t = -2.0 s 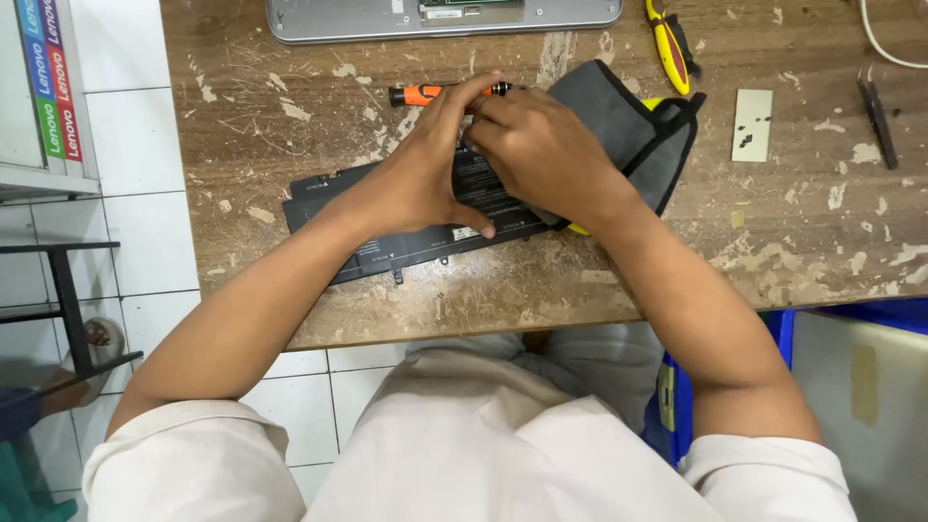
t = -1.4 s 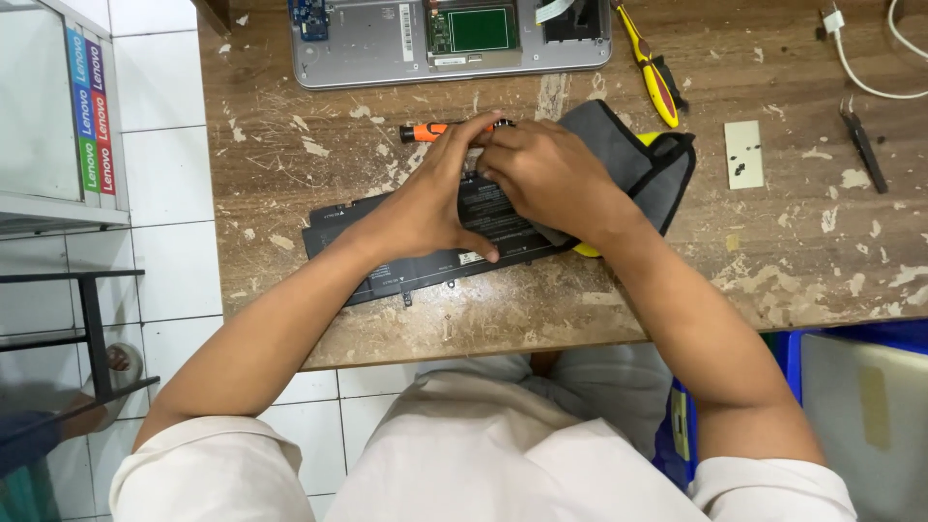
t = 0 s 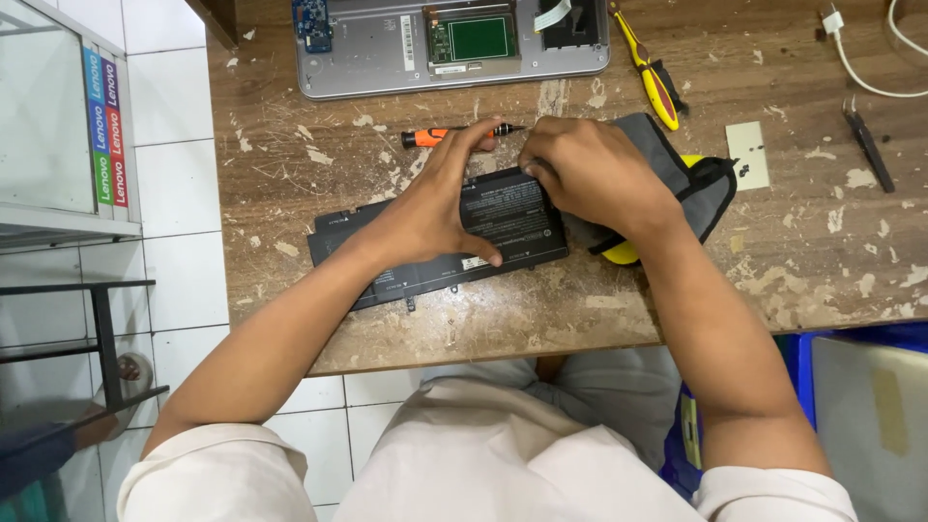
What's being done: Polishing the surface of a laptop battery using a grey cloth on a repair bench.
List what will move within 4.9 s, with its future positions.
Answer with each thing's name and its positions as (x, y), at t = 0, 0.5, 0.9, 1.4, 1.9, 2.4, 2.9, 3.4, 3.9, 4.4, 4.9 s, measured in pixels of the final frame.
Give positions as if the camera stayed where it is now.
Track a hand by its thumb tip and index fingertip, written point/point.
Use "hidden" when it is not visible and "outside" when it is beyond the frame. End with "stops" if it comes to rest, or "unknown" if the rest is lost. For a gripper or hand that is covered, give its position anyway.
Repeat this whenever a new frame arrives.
black laptop battery: (438, 242) (436, 245) (440, 244) (444, 240) (457, 236) (453, 239) (452, 232) (434, 241) stops
grey and yellow cloth: (647, 188) (627, 186) (655, 198) (658, 205) (615, 191) (582, 198) (582, 198) (582, 198) (606, 196) (640, 214) (647, 214)
pale card with small screws: (747, 155) (747, 155) (747, 155) (747, 155) (747, 155) (732, 131) (719, 110) (696, 55) (695, 63) stops
left hand: (504, 272)/(496, 125) (502, 272)/(498, 123) (509, 271)/(500, 124) (509, 271)/(499, 125) (516, 231)/(510, 146) (498, 192)/(498, 168) (498, 197)/(500, 168) (496, 209)/(500, 171) (502, 210)/(504, 172) (503, 229)/(504, 150) (507, 233)/(503, 147)
right hand: (535, 172)/(535, 168) (504, 182)/(503, 181) (542, 169)/(533, 168) (547, 163)/(542, 164) (496, 191)/(500, 166) (696, 157)/(740, 127) (728, 143)/(726, 100) (721, 82)/(701, 54) (506, 204)/(506, 171) (548, 197)/(538, 182) (549, 164)/(543, 156)

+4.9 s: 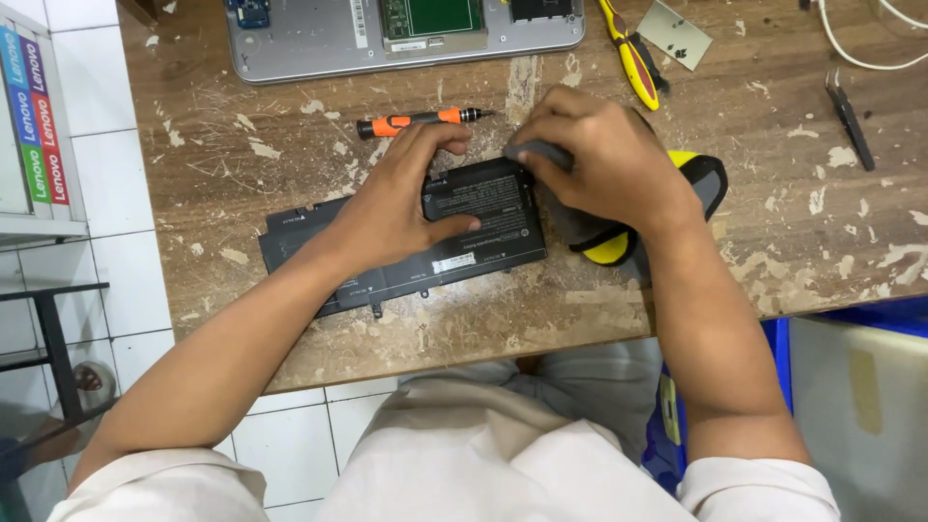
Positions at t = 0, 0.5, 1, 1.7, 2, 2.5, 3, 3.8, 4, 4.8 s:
black laptop battery: (405, 242) (403, 244) (399, 248) (400, 242) (401, 243) (402, 241) (403, 244) (402, 240) (401, 240) (451, 194)
grey and yellow cloth: (626, 203) (618, 193) (596, 182) (615, 180) (601, 179) (635, 188) (637, 193) (655, 205) (654, 206) (661, 193)
left hand: (480, 231)/(471, 137) (482, 230)/(471, 136) (477, 229)/(467, 131) (473, 226)/(476, 134) (477, 229)/(477, 139) (482, 230)/(481, 154) (483, 231)/(486, 174) (488, 287)/(495, 178) (484, 285)/(498, 195) (528, 253)/(534, 123)
right hand: (522, 155)/(515, 146) (503, 172)/(496, 163) (476, 209)/(462, 204) (500, 187)/(482, 184) (486, 209)/(471, 201) (523, 192)/(509, 190) (520, 188)/(507, 184) (544, 265)/(526, 266) (546, 262)/(534, 250) (560, 157)/(561, 145)

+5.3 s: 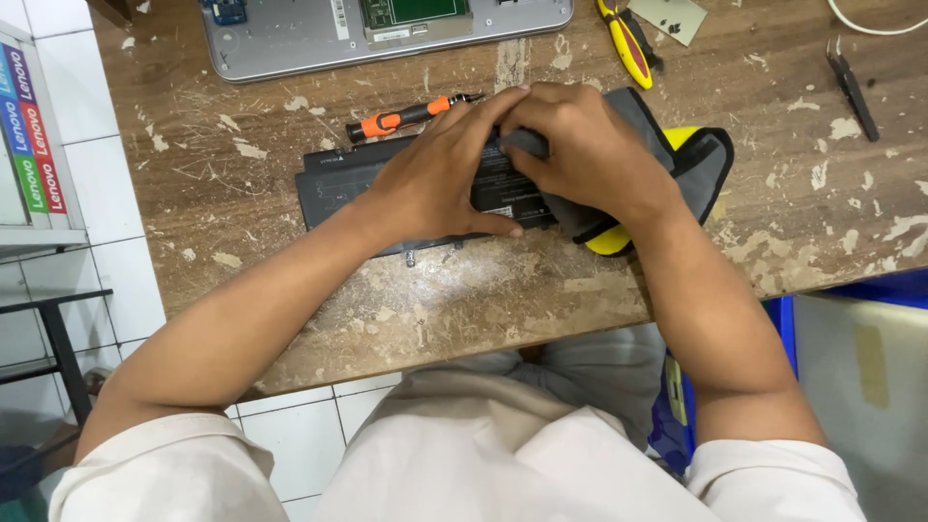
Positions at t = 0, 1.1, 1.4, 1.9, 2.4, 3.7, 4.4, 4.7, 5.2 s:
black laptop battery: (438, 190) (444, 183) (446, 184) (450, 180) (456, 176) (442, 191) (439, 188) (448, 191) (479, 208)
grey and yellow cloth: (638, 171) (657, 178) (656, 176) (684, 180) (711, 184) (653, 172) (642, 180) (641, 177) (653, 195)
left hand: (523, 238)/(521, 88) (523, 245)/(525, 98) (511, 239)/(529, 104) (513, 183)/(528, 122) (516, 186)/(532, 129) (466, 148)/(505, 73) (459, 264)/(467, 119) (464, 264)/(483, 126) (488, 282)/(509, 142)
right hand: (513, 146)/(506, 133) (526, 209)/(515, 204) (529, 213)/(521, 209) (561, 229)/(552, 233) (574, 222)/(566, 230) (512, 182)/(520, 157) (557, 123)/(548, 105) (568, 127)/(557, 108) (568, 167)/(545, 157)

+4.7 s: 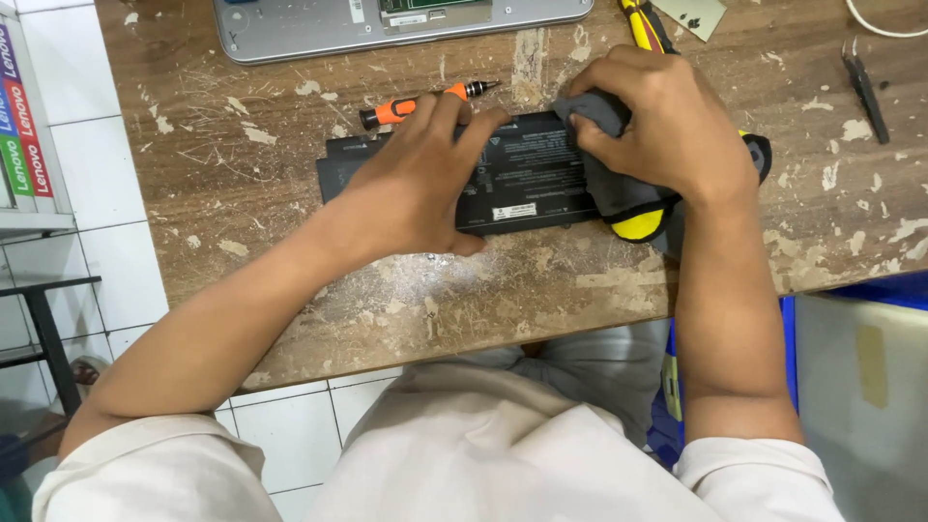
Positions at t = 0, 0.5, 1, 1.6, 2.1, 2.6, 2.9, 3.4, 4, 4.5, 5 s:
black laptop battery: (463, 181) (493, 199) (489, 199) (487, 201) (485, 201) (487, 199) (492, 200) (493, 198) (507, 197) (577, 189) (594, 189)
grey and yellow cloth: (660, 171) (671, 190) (639, 177) (622, 180) (575, 172) (560, 171) (587, 174) (636, 179) (639, 182) (645, 181) (635, 173)
orange and black screwdriver: (423, 104) (423, 104) (423, 104) (423, 104) (423, 104) (423, 104) (420, 86) (420, 84) (412, 51) stops
left hand: (476, 256)/(501, 115) (499, 274)/(526, 132) (470, 248)/(463, 148) (436, 235)/(426, 128) (418, 212)/(420, 122) (410, 195)/(411, 108) (432, 219)/(413, 102) (437, 219)/(410, 104) (447, 219)/(408, 102) (505, 203)/(487, 130) (450, 179)/(487, 130)
right hand: (587, 119)/(577, 98) (585, 160)/(562, 149) (527, 163)/(513, 141) (510, 142)/(500, 128) (450, 165)/(442, 149) (423, 154)/(425, 141) (456, 150)/(458, 141) (529, 134)/(524, 131) (542, 130)/(549, 123) (538, 145)/(547, 130) (508, 140)/(506, 127)

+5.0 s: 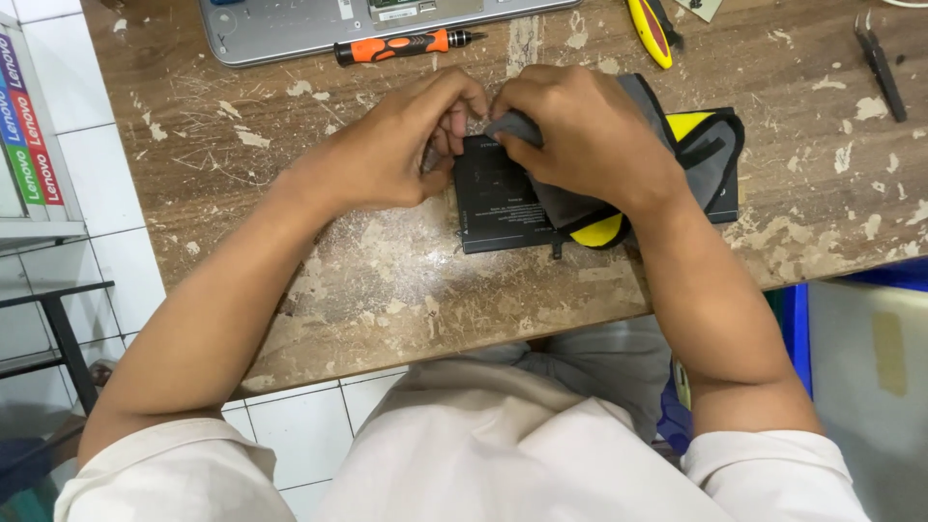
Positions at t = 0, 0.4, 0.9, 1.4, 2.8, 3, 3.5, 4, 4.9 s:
grey and yellow cloth: (638, 162) (612, 157) (603, 163) (603, 164) (615, 168) (606, 172) (610, 172) (601, 179) (614, 177)
left hand: (448, 176)/(484, 125) (466, 195)/(467, 114) (464, 240)/(482, 103) (465, 261)/(479, 80) (453, 247)/(478, 128) (454, 243)/(463, 137) (457, 245)/(481, 131) (442, 225)/(480, 128) (447, 231)/(466, 131)
right hand: (506, 134)/(503, 120) (471, 154)/(469, 133) (472, 146)/(470, 126) (469, 146)/(462, 119) (478, 216)/(463, 201) (476, 191)/(463, 178) (500, 243)/(480, 241) (482, 246)/(465, 247) (483, 172)/(473, 165)

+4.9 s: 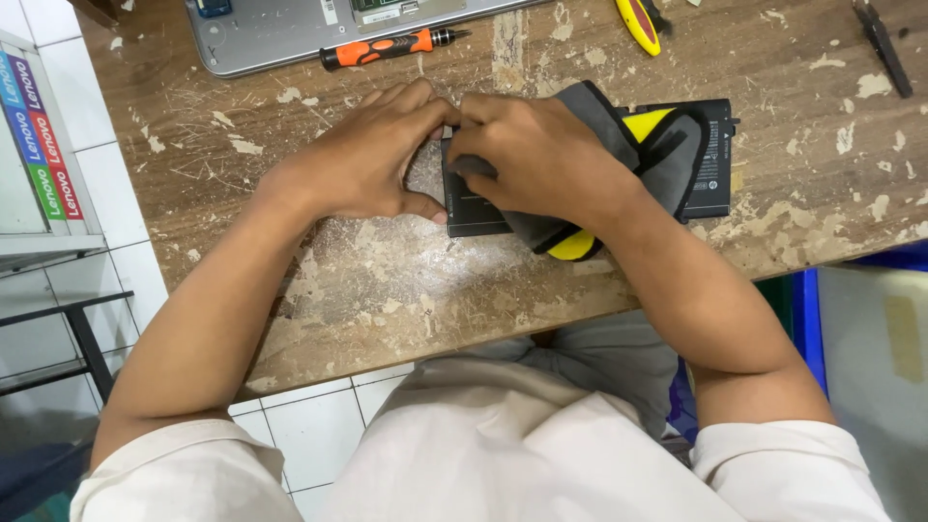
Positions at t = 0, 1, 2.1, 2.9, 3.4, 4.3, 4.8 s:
grey and yellow cloth: (603, 167) (616, 161) (605, 162) (608, 161) (626, 164) (617, 162) (609, 162)
left hand: (440, 228)/(455, 128) (456, 235)/(465, 100) (455, 236)/(461, 87) (455, 232)/(461, 82) (455, 228)/(467, 104) (446, 240)/(463, 105) (449, 241)/(458, 109)
right hand: (471, 168)/(462, 161) (476, 130)/(477, 109) (471, 125)/(467, 97) (473, 117)/(475, 100) (495, 113)/(510, 100) (478, 120)/(484, 104) (471, 150)/(462, 131)

